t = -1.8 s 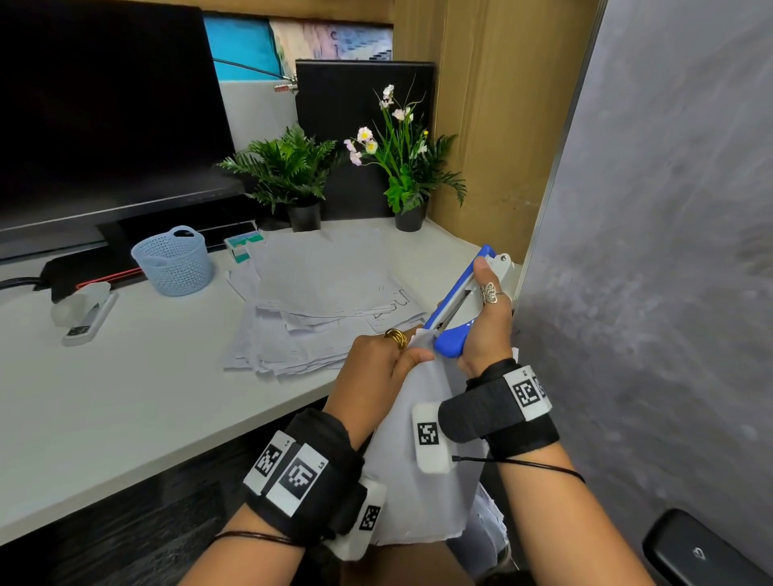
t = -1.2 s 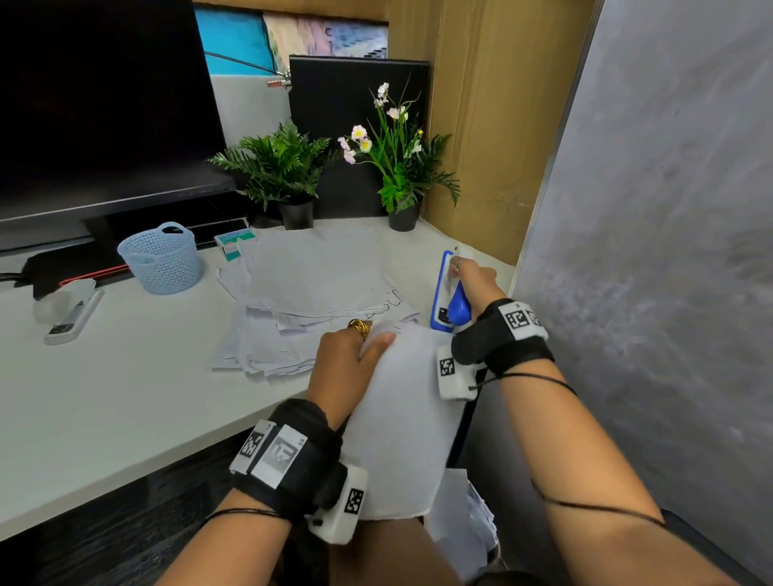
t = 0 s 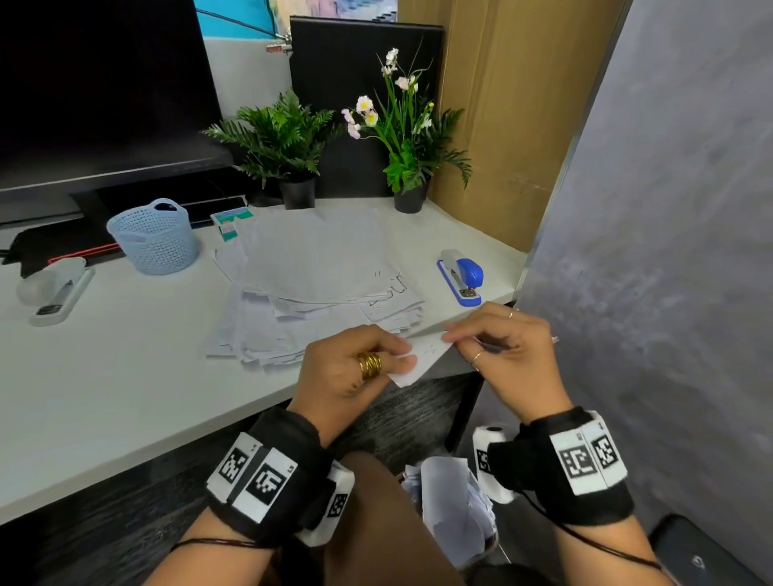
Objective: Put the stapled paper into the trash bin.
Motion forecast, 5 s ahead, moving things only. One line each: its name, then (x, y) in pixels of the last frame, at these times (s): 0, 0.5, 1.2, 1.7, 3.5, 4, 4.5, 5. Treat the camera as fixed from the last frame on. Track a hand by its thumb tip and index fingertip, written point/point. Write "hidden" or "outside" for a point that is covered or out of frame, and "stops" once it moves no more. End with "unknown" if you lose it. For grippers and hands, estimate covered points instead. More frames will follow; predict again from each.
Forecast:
white paper set: (425, 356) (456, 437) (486, 474) (473, 468) (462, 470) (444, 480) (447, 477) hidden
left hand: (407, 365)/(410, 355) (426, 384)/(437, 378) (468, 506)/(478, 456) (466, 501)/(472, 459) (434, 536)/(414, 529) (417, 527)/(425, 493) (419, 517)/(427, 475) (443, 393)/(438, 394)
right hand: (457, 335)/(444, 329) (500, 396)/(452, 368) (526, 462)/(511, 446) (498, 440)/(497, 440) (512, 469)/(483, 459) (445, 464)/(447, 466) (425, 492)/(443, 471) (448, 383)/(441, 386)

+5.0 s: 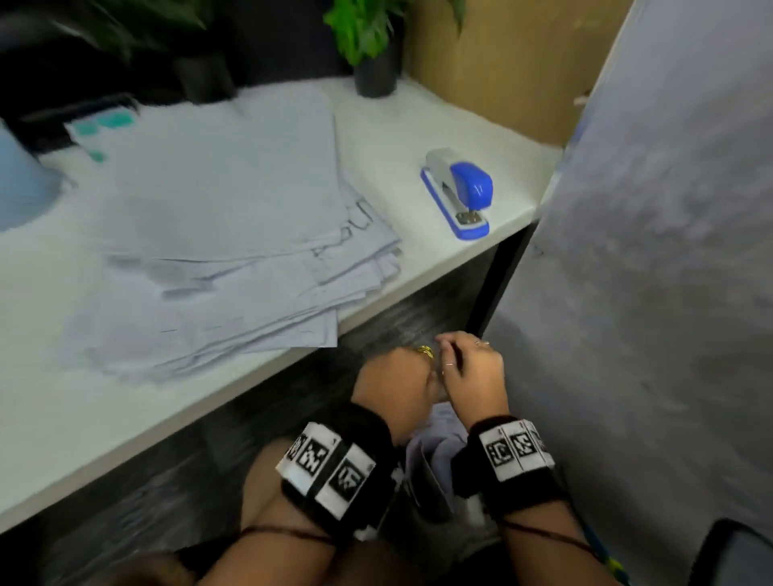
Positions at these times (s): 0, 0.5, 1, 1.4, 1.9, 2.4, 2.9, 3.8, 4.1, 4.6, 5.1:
blue stapler: (458, 193) (458, 193) (458, 193) (458, 193) (458, 193) (458, 193) (458, 193) (429, 204) (389, 172) (315, 226) (264, 169)
white paper set: (217, 175) (217, 175) (217, 175) (240, 160) (250, 165) (269, 203) (249, 322) (267, 370) (261, 382) (256, 400) (267, 402)
left hand: (438, 363)/(431, 361) (228, 295)/(202, 216) (216, 317)/(235, 264) (202, 316)/(219, 249) (185, 315)/(198, 250) (274, 193)/outside (90, 171)/(100, 149) (220, 268)/(187, 243) (239, 313)/(189, 236) (226, 325)/(196, 266) (219, 303)/(193, 309)
right hand: (444, 344)/(435, 345) (337, 247)/(339, 229) (312, 215)/(333, 211) (347, 188)/(349, 175) (351, 195)/(361, 165) (492, 155)/(464, 157) (358, 247)/(350, 261) (439, 207)/(462, 190) (361, 197)/(410, 138) (297, 266)/(327, 210) (215, 115)/(278, 86)

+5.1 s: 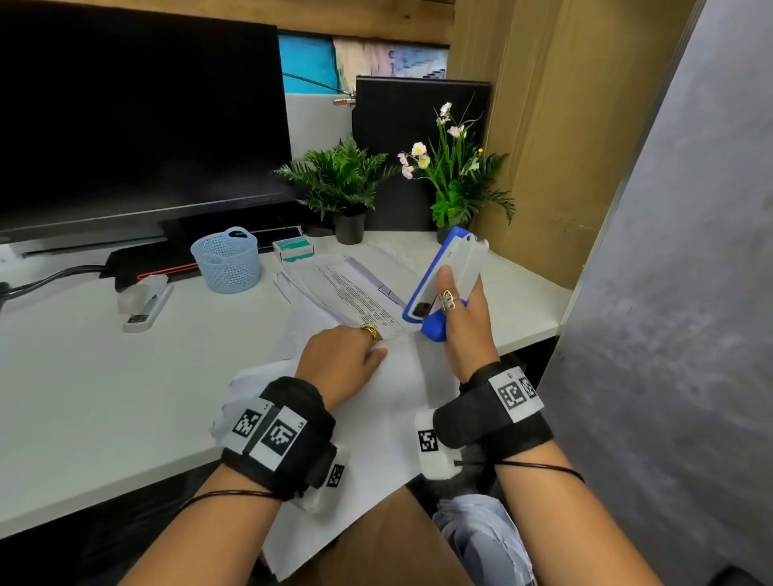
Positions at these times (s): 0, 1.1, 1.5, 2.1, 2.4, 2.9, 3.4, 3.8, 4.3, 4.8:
blue stapler: (443, 283) (426, 339) (438, 335) (443, 316) (501, 318) (479, 303) (490, 305) stops
white paper set: (356, 435) (345, 452) (346, 450) (352, 445) (372, 437) (379, 427) (367, 433) (419, 392) (487, 398) (523, 439)
left hand: (386, 340)/(367, 344) (422, 389)/(391, 379) (421, 390)/(393, 374) (418, 389)/(395, 367) (413, 376)/(391, 362) (404, 370)/(392, 354) (400, 387)/(399, 372) (424, 389)/(419, 389) (468, 374)/(472, 376) (492, 447)/(515, 451)
right hand: (436, 265)/(446, 254) (405, 302)/(398, 308) (434, 292)/(413, 301) (434, 276)/(432, 286) (498, 296)/(516, 303) (470, 279)/(485, 271) (436, 375)/(421, 364) (474, 384)/(466, 387) (566, 392)/(549, 358) (520, 406)/(532, 402)

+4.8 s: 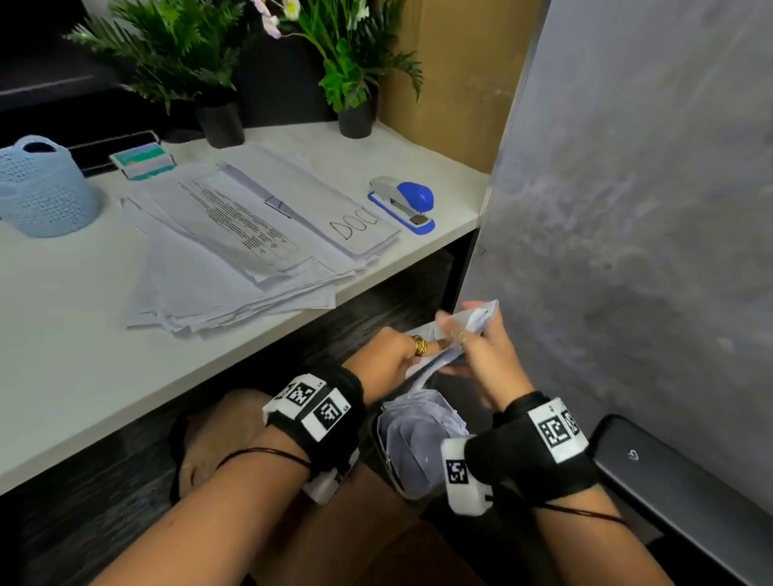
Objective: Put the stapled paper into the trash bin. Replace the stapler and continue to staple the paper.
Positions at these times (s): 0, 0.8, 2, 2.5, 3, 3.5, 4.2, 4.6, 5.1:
white paper set: (444, 344) (430, 414) hidden hidden hidden hidden hidden hidden hidden
grey-white stapler: outside outside outside outside outside outside (19, 286) (67, 262) (98, 265)
left hand: (414, 359)/(439, 356) (394, 289)/(384, 241) (391, 300)/(384, 241) (331, 247)/(323, 226) (27, 244)/(9, 206) outside (24, 303)/outside (29, 293)/(24, 274) (36, 283)/(37, 271)
right hand: (437, 314)/(451, 306) (439, 367)/(446, 377) (426, 258)/(427, 250) (379, 189)/(379, 164) (171, 157)/(190, 165) (151, 246)/(163, 223) (14, 290)/outside (69, 210)/(17, 153) (140, 177)/(155, 149)

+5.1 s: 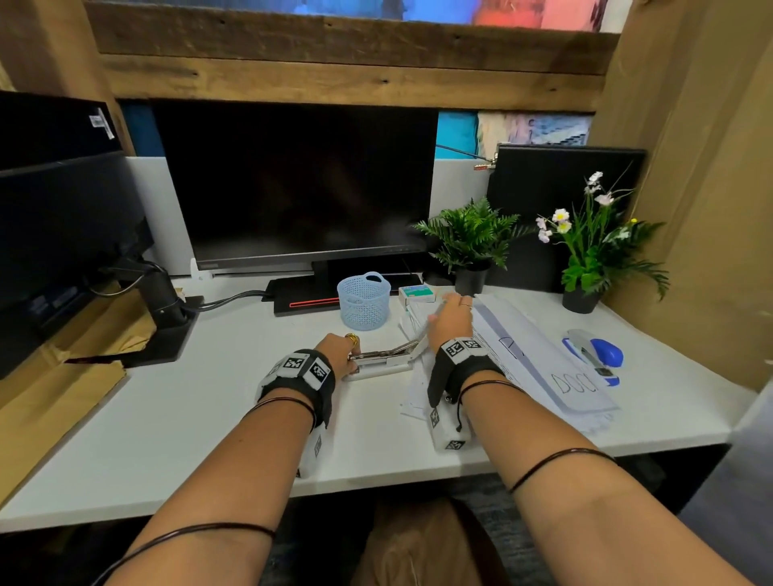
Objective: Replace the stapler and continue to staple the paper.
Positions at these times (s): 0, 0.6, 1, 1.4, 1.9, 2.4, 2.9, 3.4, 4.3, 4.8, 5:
grey-white stapler: (386, 360) (378, 355) (376, 341) (376, 342) (388, 339) stops
strip of staples: hidden hidden hidden hidden hidden hidden (359, 290) (362, 319) (366, 332) hidden hidden
left hand: (353, 360)/(353, 351) (350, 354)/(351, 348) (333, 281)/(334, 286) (350, 283)/(362, 288) (380, 300)/(371, 306) (369, 293)/(363, 290) (342, 291)/(357, 289) (359, 313)/(359, 311) (356, 328)/(365, 330) (363, 327)/(367, 331) (364, 325)/(369, 331)
right hand: (435, 314)/(448, 298) (407, 347)/(391, 342) (385, 340)/(380, 333) (385, 338)/(377, 334) (387, 336)/(382, 337) (392, 334)/(384, 329) stops

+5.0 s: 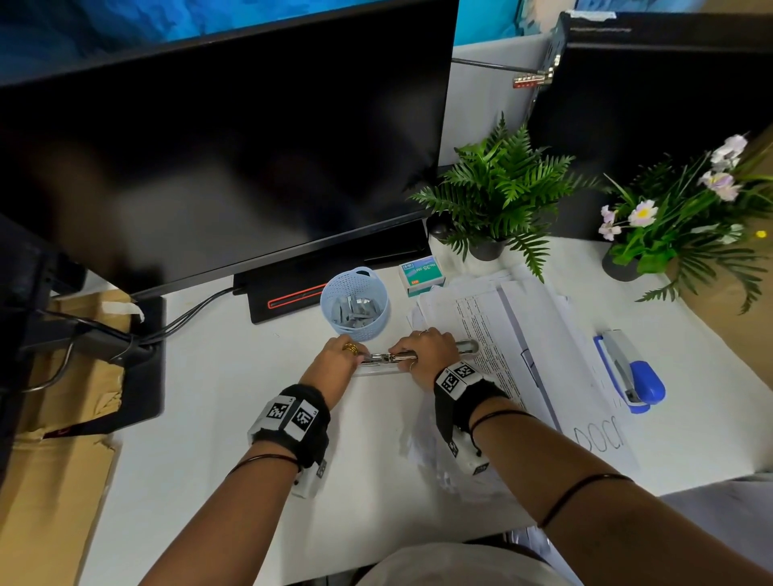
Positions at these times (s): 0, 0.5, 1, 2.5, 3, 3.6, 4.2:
grey-white stapler: (389, 360) (388, 362) (390, 365) (373, 369) (368, 369) (363, 372) (573, 372)
left hand: (360, 353)/(367, 349) (363, 359)/(367, 350) (363, 358)/(373, 352) (361, 381)/(356, 349) (363, 409)/(341, 361) (346, 395)/(355, 350) (494, 409)/(505, 384)
right hand: (399, 360)/(389, 348) (399, 360)/(388, 349) (399, 362)/(386, 354) (386, 366)/(386, 341) (378, 372)/(369, 350) (368, 383)/(375, 355) (564, 400)/(590, 388)

